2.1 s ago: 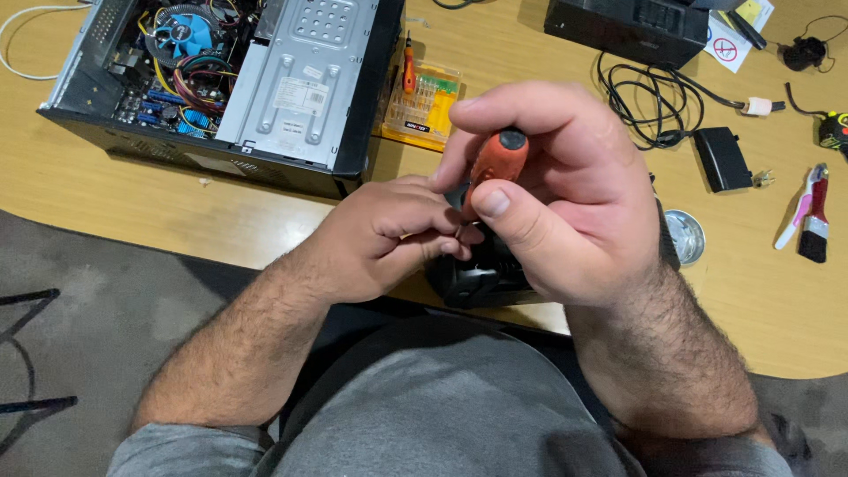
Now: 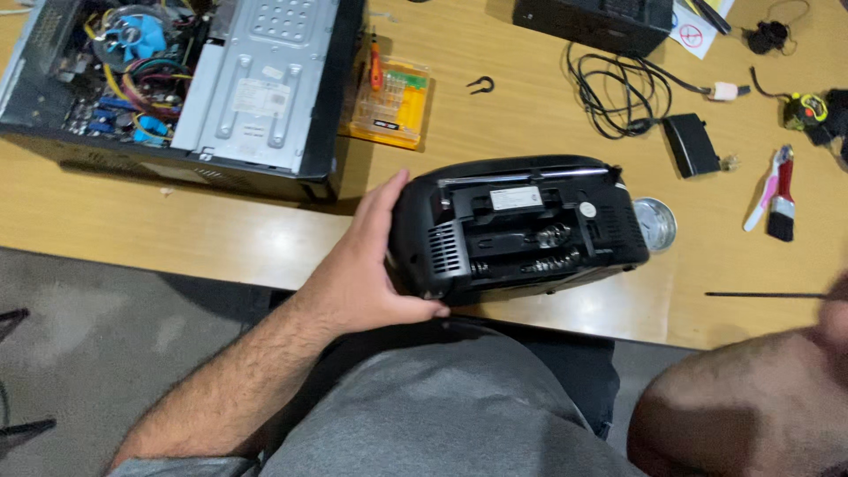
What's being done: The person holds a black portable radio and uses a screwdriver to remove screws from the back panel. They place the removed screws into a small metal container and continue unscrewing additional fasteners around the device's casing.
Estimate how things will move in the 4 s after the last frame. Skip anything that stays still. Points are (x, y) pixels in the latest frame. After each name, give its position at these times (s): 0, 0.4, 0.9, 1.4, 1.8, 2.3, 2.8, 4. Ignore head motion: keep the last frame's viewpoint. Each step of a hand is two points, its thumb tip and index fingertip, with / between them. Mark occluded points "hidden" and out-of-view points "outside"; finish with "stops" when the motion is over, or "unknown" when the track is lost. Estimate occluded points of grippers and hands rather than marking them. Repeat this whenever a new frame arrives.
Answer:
black portable radio: (517, 228) (507, 226) (496, 222) (513, 229) (512, 261) (507, 261) (512, 275) (504, 270)
long red-handled screwdriver: (808, 295) (650, 246) (624, 291) (645, 304) (598, 336) (612, 339) (636, 348) (561, 154)
left hand: (444, 319)/(401, 172) (406, 266)/(386, 175) (397, 196)/(401, 129) (432, 179)/(441, 138) (456, 189)/(460, 168) (440, 206)/(444, 181) (431, 260)/(418, 223) (424, 307)/(399, 281)
right hand: outside (629, 240)/(624, 255) (598, 298)/(619, 296) (609, 318)/(628, 314) (577, 351)/(582, 337) (586, 351)/(586, 335) (596, 356)/(592, 317) (537, 174)/(541, 168)

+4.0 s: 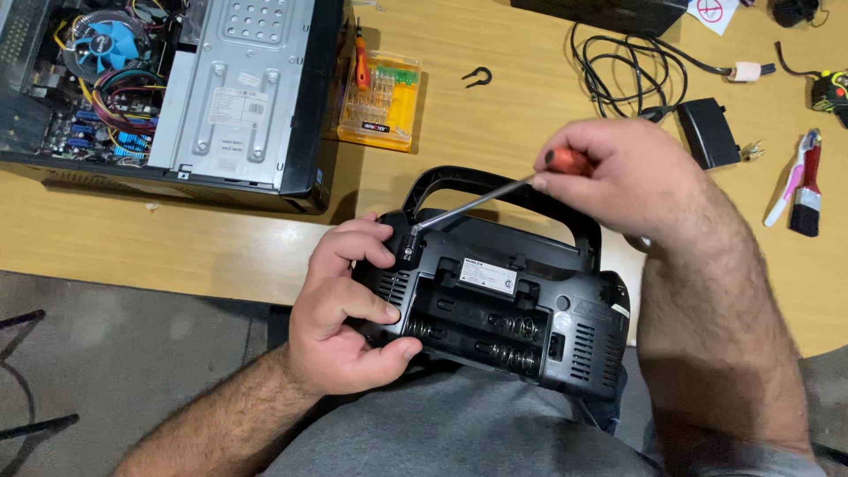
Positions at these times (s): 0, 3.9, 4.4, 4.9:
black portable radio: (501, 294) (477, 331) (476, 322) (489, 311)
long red-handled screwdriver: (563, 162) hidden outside (764, 265)
left hand: (414, 345)/(387, 318) (390, 387)/(383, 279) (395, 387)/(385, 265) (387, 405)/(388, 235)

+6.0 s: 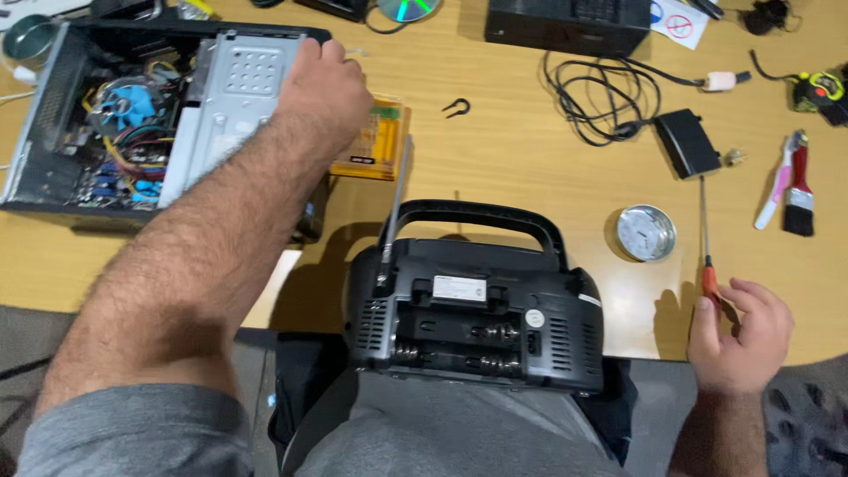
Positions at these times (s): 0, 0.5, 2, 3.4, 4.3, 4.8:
black portable radio: (474, 307) (474, 307) (470, 339) (486, 360) stops
long red-handled screwdriver: (708, 258) (746, 240) stops
small red and orange precision screwdriver: (370, 87) (395, 72) (693, 324) (703, 391) (728, 398) (724, 399)
left hand: (341, 126)/(350, 110) (375, 83)/(386, 82) (393, 420)/(356, 291) (407, 456)/(408, 341) (405, 452)/(403, 328) (406, 453)/(406, 330)
right hand: (708, 299)/(720, 289) (771, 314)/(778, 305) (675, 343)/(765, 327) (678, 409)/(750, 426) (733, 433)/(744, 448) (737, 433)/(741, 447)

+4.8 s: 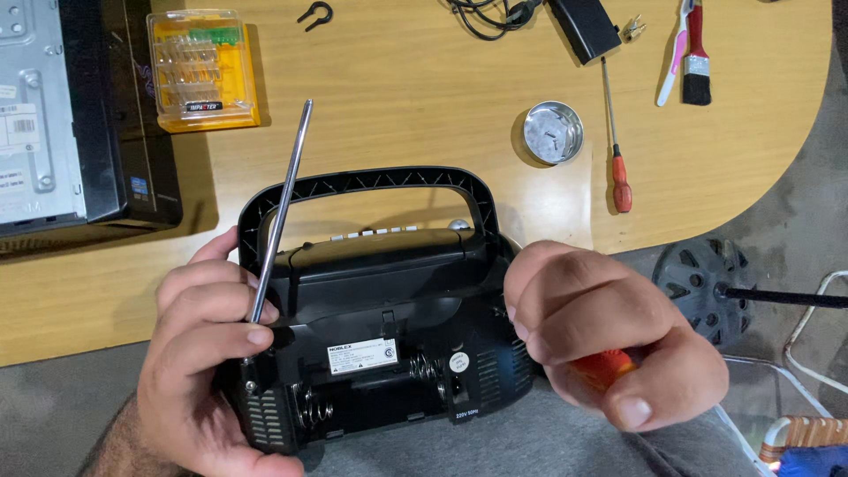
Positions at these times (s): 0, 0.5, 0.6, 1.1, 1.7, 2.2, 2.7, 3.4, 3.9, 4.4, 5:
small red and orange precision screwdriver: (596, 364) (598, 365) (598, 365) (576, 357) (590, 347) (588, 341) (586, 335) (599, 375) (614, 359) (584, 336) (629, 326)
left hand: outside/(262, 338) (292, 476)/(261, 340) outside/(261, 339) (301, 476)/(266, 336) (311, 446)/(272, 328) stops
right hand: (617, 389)/(618, 413) (614, 388)/(621, 409) (617, 388)/(620, 406) (617, 415)/(599, 400) (653, 354)/(618, 356) (672, 376)/(614, 364) (672, 418)/(613, 380) (630, 409)/(629, 414) (653, 376)/(642, 391) (642, 379)/(639, 376) (638, 337)/(652, 361)

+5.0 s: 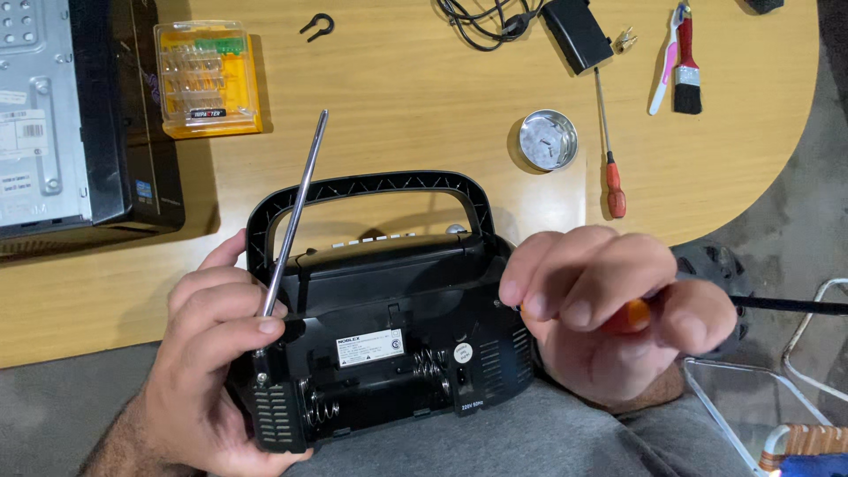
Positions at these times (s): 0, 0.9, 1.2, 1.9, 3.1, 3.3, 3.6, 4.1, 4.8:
small red and orange precision screwdriver: (620, 317) (609, 315) (624, 318) (578, 321) (582, 317) (599, 317) (681, 347) hidden hidden
right hand: (629, 328)/(642, 347) (658, 346)/(641, 350) (663, 346)/(673, 331) (607, 332)/(639, 352) (579, 333)/(636, 342) (615, 341)/(669, 333) (611, 360)/(664, 353) (498, 311)/(507, 298) (500, 305)/(526, 331)

